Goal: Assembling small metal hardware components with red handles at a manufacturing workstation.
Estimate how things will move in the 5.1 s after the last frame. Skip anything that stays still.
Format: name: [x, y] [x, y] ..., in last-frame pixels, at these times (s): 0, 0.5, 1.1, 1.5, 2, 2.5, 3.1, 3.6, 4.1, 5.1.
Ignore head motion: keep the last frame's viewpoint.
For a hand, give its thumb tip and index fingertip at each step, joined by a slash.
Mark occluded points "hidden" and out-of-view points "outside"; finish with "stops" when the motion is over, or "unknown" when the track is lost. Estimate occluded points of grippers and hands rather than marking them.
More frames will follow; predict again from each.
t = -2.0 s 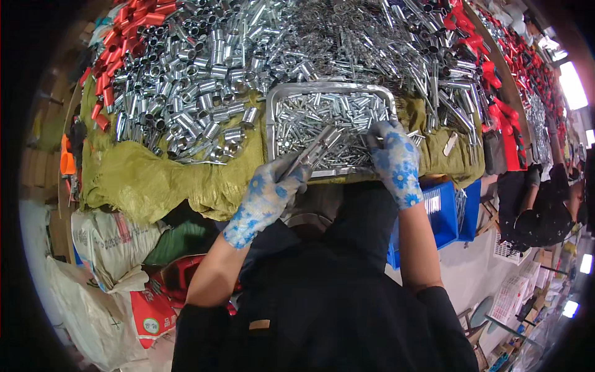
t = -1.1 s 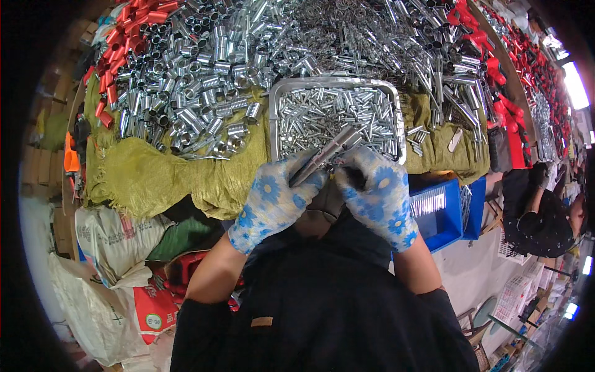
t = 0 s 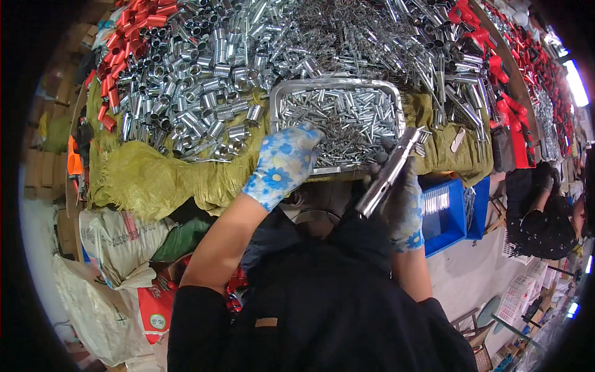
chrome tube assembly: [389, 173] [358, 183] [366, 180] [379, 183] [374, 179] [377, 175] [392, 156] [371, 138] [394, 165] [346, 199]
red cylindrical sleeve: [109, 122] [109, 122] [109, 122] [109, 122] [109, 122] [109, 122] [109, 122] [109, 122] [105, 115] [337, 166]
left hand: [314, 147]/[318, 135] [351, 168]/[352, 159] [361, 160]/[352, 158] [318, 145]/[317, 135] [351, 162]/[352, 154] [365, 162]/[362, 146] [359, 154]/[337, 128] [305, 169]/[324, 162] [114, 111]/[108, 120] [339, 150]/[329, 135]
right hand: [416, 158]/[388, 146] [376, 168]/[362, 148] [371, 171]/[371, 146] [394, 161]/[370, 148] [389, 159]/[363, 157] [394, 157]/[365, 152] [412, 146]/[380, 136] [393, 117]/[373, 107] [411, 148]/[391, 138] [339, 182]/[331, 177]

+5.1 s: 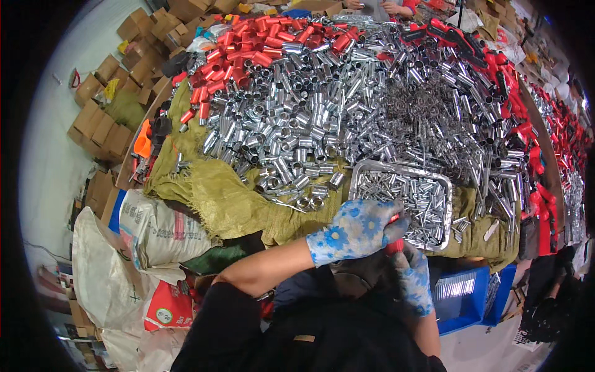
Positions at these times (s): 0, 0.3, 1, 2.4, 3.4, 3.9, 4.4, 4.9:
chrome tube assembly: [395, 265] [400, 283] [419, 252] [422, 238] [401, 266] [403, 296] [395, 299] [389, 309]
red cylindrical sleeve: [395, 238] [404, 233] [420, 222] [421, 221] [394, 244] [395, 265] [398, 270] [390, 279]
red and black pistol-grip handle: hidden hidden hidden [411, 43] [378, 198] [384, 205] [450, 195] [364, 215]
left hand: [401, 226]/[395, 213] [420, 251]/[422, 229] [317, 108]/[315, 99] [399, 44]/[397, 37] [392, 204]/[363, 187] [394, 221]/[391, 184] [432, 198]/[418, 183] [352, 151]/[401, 179]
right hand: [394, 251]/[386, 246] [420, 238]/[389, 235] [423, 225]/[413, 223] [421, 224]/[415, 217] [384, 255]/[399, 234] [412, 263]/[374, 270] [425, 268]/[371, 271] [421, 271]/[365, 275]

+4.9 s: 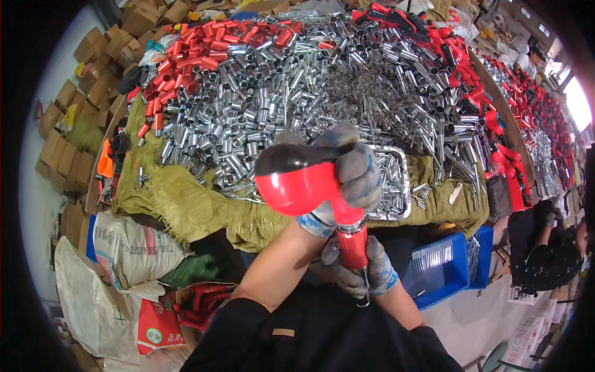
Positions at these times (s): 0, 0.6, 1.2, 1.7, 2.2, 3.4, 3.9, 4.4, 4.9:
chrome tube assembly: [359, 277] [384, 255] [370, 254] [365, 232] hidden [379, 214] [377, 217] [378, 220] [384, 219]
red cylindrical sleeve: [353, 247] [377, 219] [360, 217] [361, 213] [380, 226] [429, 238] [429, 237] [431, 239] [432, 242]
red and black pistol-grip handle: [309, 181] [353, 156] [335, 164] [369, 139] [404, 145] [456, 241] [452, 238] [453, 239] [456, 244]
left hand: [291, 126]/[337, 143] [311, 140]/[323, 135] [324, 158]/[334, 138] [381, 152]/[378, 153] [416, 162]/[406, 153] [336, 216]/[340, 202] [334, 212]/[335, 205] [343, 217]/[344, 202] [293, 170]/[295, 159]
right hand: [382, 234]/[329, 248] [372, 221]/[351, 234] [367, 221]/[347, 229] [346, 238]/[346, 228] [357, 240]/[365, 232] [408, 223]/[390, 207] [404, 223]/[387, 209] [404, 228]/[388, 212] [407, 225]/[391, 211]

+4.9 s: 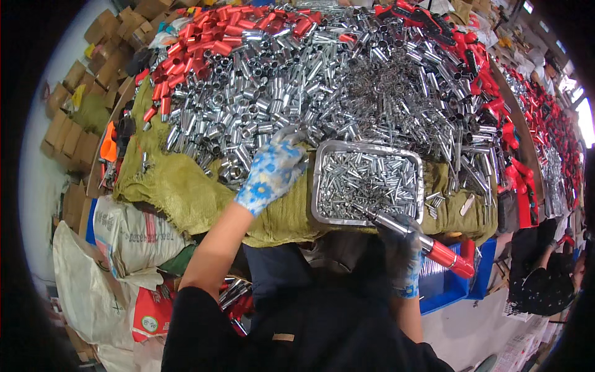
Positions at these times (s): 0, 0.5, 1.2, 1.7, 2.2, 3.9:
chrome tube assembly: [395, 226] [402, 239] [413, 238] [367, 282] hidden hidden
red cylindrical sleeve: [442, 254] [444, 262] [455, 244] [393, 300] hidden hidden
red and black pistol-grip handle: [466, 259] [472, 266] [482, 249] [443, 324] [357, 252] hidden
ribbed chrome sleeve: [302, 158] [364, 218] [371, 229] [351, 272] hidden hidden
left hand: [303, 166]/[306, 155] [362, 227]/[364, 213] [372, 245]/[392, 196] [352, 279]/[366, 268] [317, 240]/[318, 223] [358, 257]/[350, 250]
right hand: [418, 235]/[403, 217] [384, 243]/[396, 225] [396, 236]/[403, 227] [377, 285]/[378, 266] [354, 259]/[360, 253] [333, 247]/[331, 242]

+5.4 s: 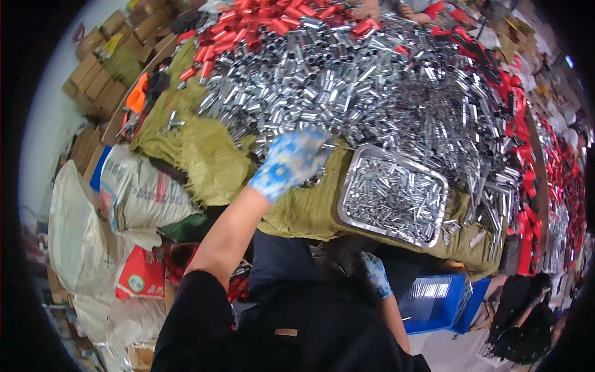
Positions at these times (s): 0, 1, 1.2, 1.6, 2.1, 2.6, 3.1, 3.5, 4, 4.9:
chrome barrel tube: hidden [424, 204] [416, 211] [426, 234] [426, 227] [400, 244] [357, 186] [359, 211] [364, 190] [350, 177]
narrow chrome lever piece: hidden hidden hidden hidden [387, 215] [376, 254] [374, 221] hidden hidden hidden
left hand: [324, 156]/[322, 142] [388, 186]/[389, 172] [416, 143]/[404, 131] [342, 60]/[337, 61] [375, 227]/[383, 208] [391, 254]/[394, 250] [370, 205]/[365, 168] [348, 224]/[354, 207] [355, 202]/[351, 200] [359, 198]/[347, 176]
right hand: [353, 264]/[353, 257] [402, 220]/[418, 199] [406, 215]/[416, 204] [424, 232]/[428, 225] [436, 224]/[425, 218] [417, 243]/[398, 225] [387, 235]/[377, 240] [411, 218]/[411, 213] [428, 204]/[430, 193] [419, 281]/[414, 280]

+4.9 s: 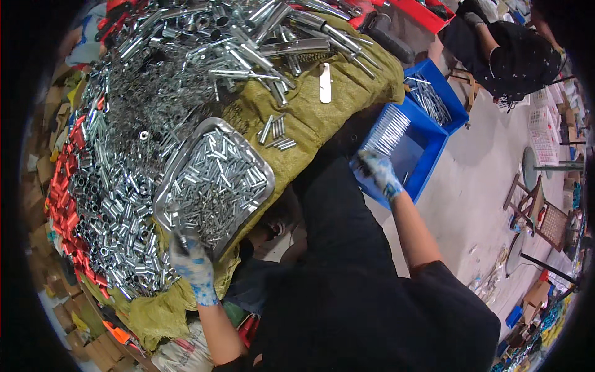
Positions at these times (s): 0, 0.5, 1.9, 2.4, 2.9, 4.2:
chrome barrel tube: [178, 232] [179, 238] [249, 222] [217, 254] [218, 259] [208, 231]
thin steel rod: hidden hidden [299, 187] [240, 218] [227, 227] [217, 203]
left hand: [198, 234]/[182, 228] [187, 235]/[173, 231] [253, 230]/[243, 221] [224, 268]/[212, 256] [217, 275]/[219, 264] [211, 242]/[211, 232]
right hand: [361, 162]/[358, 164] [373, 155]/[370, 158] [304, 176]/[306, 178] [236, 213]/[241, 206] [229, 205]/[234, 201] [252, 128]/[253, 121]

